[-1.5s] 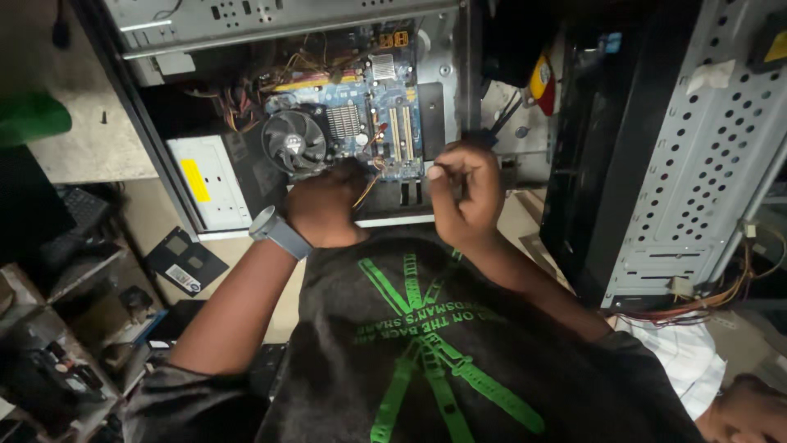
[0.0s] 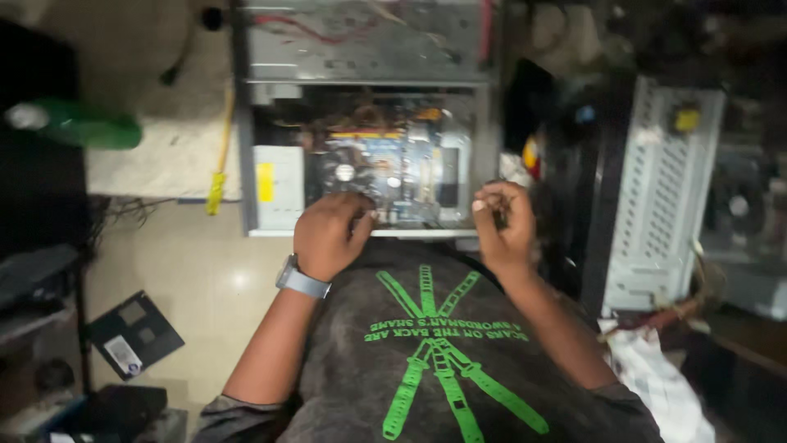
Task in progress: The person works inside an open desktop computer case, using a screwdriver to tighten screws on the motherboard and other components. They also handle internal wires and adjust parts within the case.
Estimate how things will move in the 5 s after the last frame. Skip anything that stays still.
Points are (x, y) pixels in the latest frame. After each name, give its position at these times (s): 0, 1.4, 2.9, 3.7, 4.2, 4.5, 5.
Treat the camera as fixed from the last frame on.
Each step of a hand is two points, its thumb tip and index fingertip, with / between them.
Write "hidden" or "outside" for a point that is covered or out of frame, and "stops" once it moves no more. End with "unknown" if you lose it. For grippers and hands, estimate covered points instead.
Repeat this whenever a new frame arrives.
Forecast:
yellow screwdriver handle: (215, 193) (318, 275) (519, 255) (509, 249) (510, 249) (490, 261) (492, 256)
yellow-sleeved screwdriver shaft: (226, 126) (247, 143) (450, 218) (446, 215) (446, 215) (433, 214) (429, 211)
left hand: (369, 212)/(365, 206) (285, 193)/(294, 201) (391, 220)/(394, 199) stops
right hand: (478, 204)/(487, 192) (421, 261)/(427, 227) (497, 254)/(507, 233) (487, 250)/(498, 228) (491, 249)/(496, 228) (463, 259)/(466, 241) (458, 254)/(476, 255)

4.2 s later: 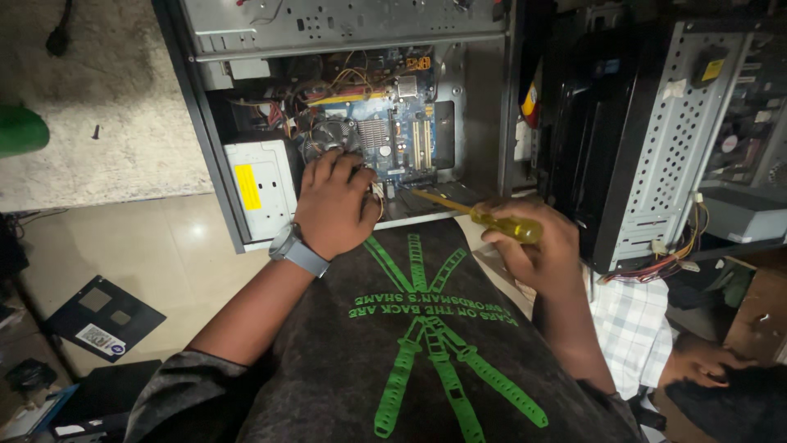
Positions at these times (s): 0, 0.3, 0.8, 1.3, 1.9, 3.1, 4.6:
yellow screwdriver handle: (509, 225) (491, 245) (493, 242) (488, 247) (440, 236) (410, 226) (401, 209)
yellow-sleeved screwdriver shaft: (438, 199) (427, 205) (423, 204) (414, 205) hidden hidden hidden
left hand: (373, 203)/(370, 176) (373, 202)/(371, 174) (373, 199)/(371, 170) (373, 198)/(372, 169) (405, 219)/(416, 198) (392, 212)/(387, 191) (388, 205)/(386, 186)
right hand: (491, 230)/(496, 209) (464, 249)/(467, 233) (461, 251)/(479, 245) (504, 276)/(484, 256) (457, 226)/(434, 232) (388, 237)/(401, 214) (391, 231)/(389, 196)

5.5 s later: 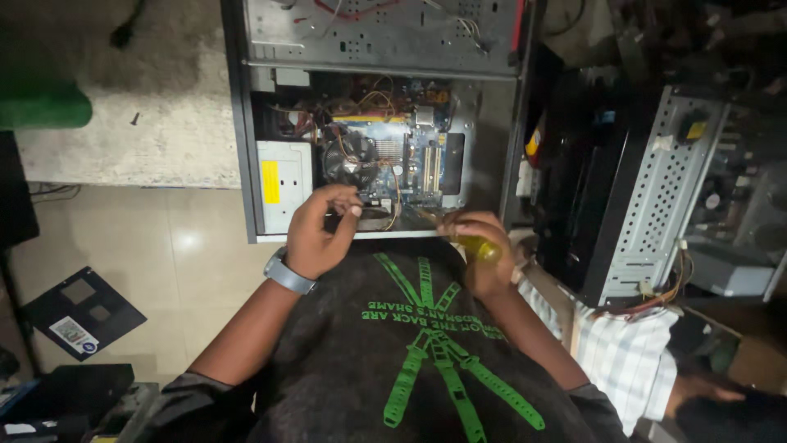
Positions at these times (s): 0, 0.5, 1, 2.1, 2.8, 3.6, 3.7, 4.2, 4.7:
yellow screwdriver handle: (477, 246) (482, 257) (483, 261) (483, 262) (577, 312) (668, 385) (677, 380) (574, 290) (443, 268)
yellow-sleeved screwdriver shaft: (425, 217) (422, 217) (418, 219) (417, 220) (451, 231) (482, 258) (482, 259) (479, 206) (482, 168)
left hand: (356, 208)/(350, 188) (360, 212)/(355, 190) (363, 214)/(357, 191) (364, 214)/(359, 195) (371, 215)/(371, 193) (403, 209)/(411, 196) (394, 209)/(401, 197) (189, 144)/(187, 133) (161, 143)/(174, 134)
right hand: (482, 261)/(460, 233) (474, 257)/(461, 240) (476, 274)/(462, 247) (510, 289)/(449, 256) (613, 359)/(524, 297) outside/(600, 360) (715, 439)/(610, 356) (567, 271)/(531, 264) (414, 255)/(451, 251)

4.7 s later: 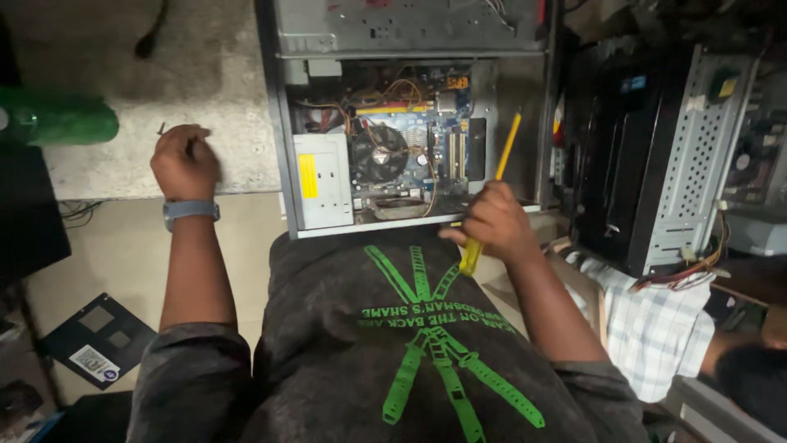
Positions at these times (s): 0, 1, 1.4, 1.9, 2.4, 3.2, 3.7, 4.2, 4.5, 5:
yellow screwdriver handle: (472, 251) (505, 242) (513, 236) (517, 233) (546, 258) (558, 282) (506, 216) (503, 216) (501, 216) (483, 229)
yellow-sleeved screwdriver shaft: (507, 150) (486, 141) (487, 143) (491, 140) (509, 145) (457, 149) (438, 128) (423, 119) (415, 126) (363, 142)
orange and black power cable: (433, 192) (433, 192) (421, 172) (394, 178) hidden hidden hidden hidden hidden hidden
left hand: (191, 144)/(203, 135) (351, 176)/(352, 156) (407, 201)/(414, 163) (379, 192)/(371, 162) (432, 174)/(430, 153) (437, 139)/(451, 129) (464, 143)/(455, 134) (466, 144)/(462, 126) (436, 137)/(430, 111) (343, 148)/(341, 125)
right hand: (443, 240)/(479, 233) (476, 222)/(478, 210) (489, 216)/(486, 207) (489, 211)/(486, 205) (526, 234)/(509, 220) (510, 293)/(518, 246) (481, 207)/(465, 202) (479, 196)/(457, 199) (485, 219)/(469, 214) (480, 242)/(464, 234)

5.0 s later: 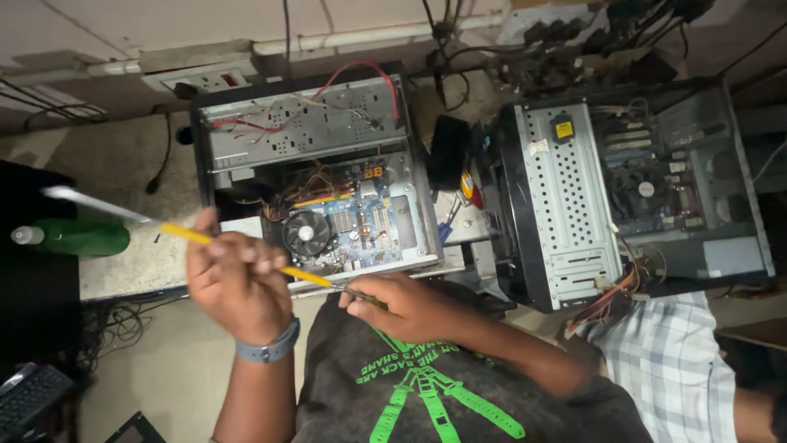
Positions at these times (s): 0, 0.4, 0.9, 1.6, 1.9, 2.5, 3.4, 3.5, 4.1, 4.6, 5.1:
yellow screwdriver handle: (366, 299) (395, 285) (444, 282) (494, 298) (523, 320) (502, 316) (483, 315) (483, 317) (477, 312) (483, 322) (482, 327)
yellow-sleeved screwdriver shaft: (215, 244) (226, 253) (324, 264) (372, 254) (382, 237) (388, 251) (342, 282) (337, 288) (317, 294) (301, 318) (314, 314)
left hand: (191, 249)/(199, 236) (231, 270)/(224, 267) (314, 274)/(321, 254) (360, 260)/(369, 245) (404, 265)/(421, 252) (412, 277)/(428, 266) (384, 304)/(399, 291) (382, 307)/(399, 293) (374, 315)/(386, 301) (372, 333)/(398, 308) (380, 335)/(402, 309)
right hand: (359, 310)/(354, 307) (394, 302)/(382, 283) (425, 290)/(425, 268) (477, 304)/(479, 280) (509, 321)/(509, 300) (503, 313)/(493, 299) (462, 328)/(465, 306) (463, 328)/(466, 307) (463, 330)/(461, 310) (477, 341)/(471, 321) (466, 346)/(464, 324)

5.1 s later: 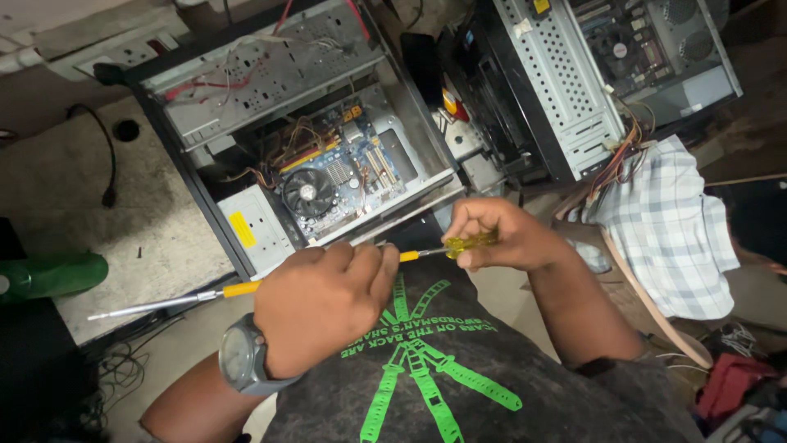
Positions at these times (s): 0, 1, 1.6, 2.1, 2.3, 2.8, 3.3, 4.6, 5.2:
yellow screwdriver handle: (470, 244) (447, 243) (503, 232) (524, 206) (565, 165) (545, 115) (437, 180) (407, 192) (402, 195)
yellow-sleeved screwdriver shaft: (289, 281) (305, 266) (416, 210) (412, 189) (437, 167) (414, 138) (366, 212) (351, 216) (348, 219)
left hand: (370, 281)/(385, 247) (382, 269)/(393, 243) (263, 252)/(249, 231) (273, 250)/(263, 237) (272, 246)/(259, 234) (270, 240)/(255, 230) (271, 246)/(259, 239) stops
right hand: (459, 267)/(451, 246) (434, 260)/(427, 248) (486, 240)/(482, 221) (511, 210)/(514, 193) (544, 169)/(578, 155) (536, 128)/(563, 85) (433, 196)/(430, 164) (401, 209)/(398, 181) (396, 213)/(392, 185)

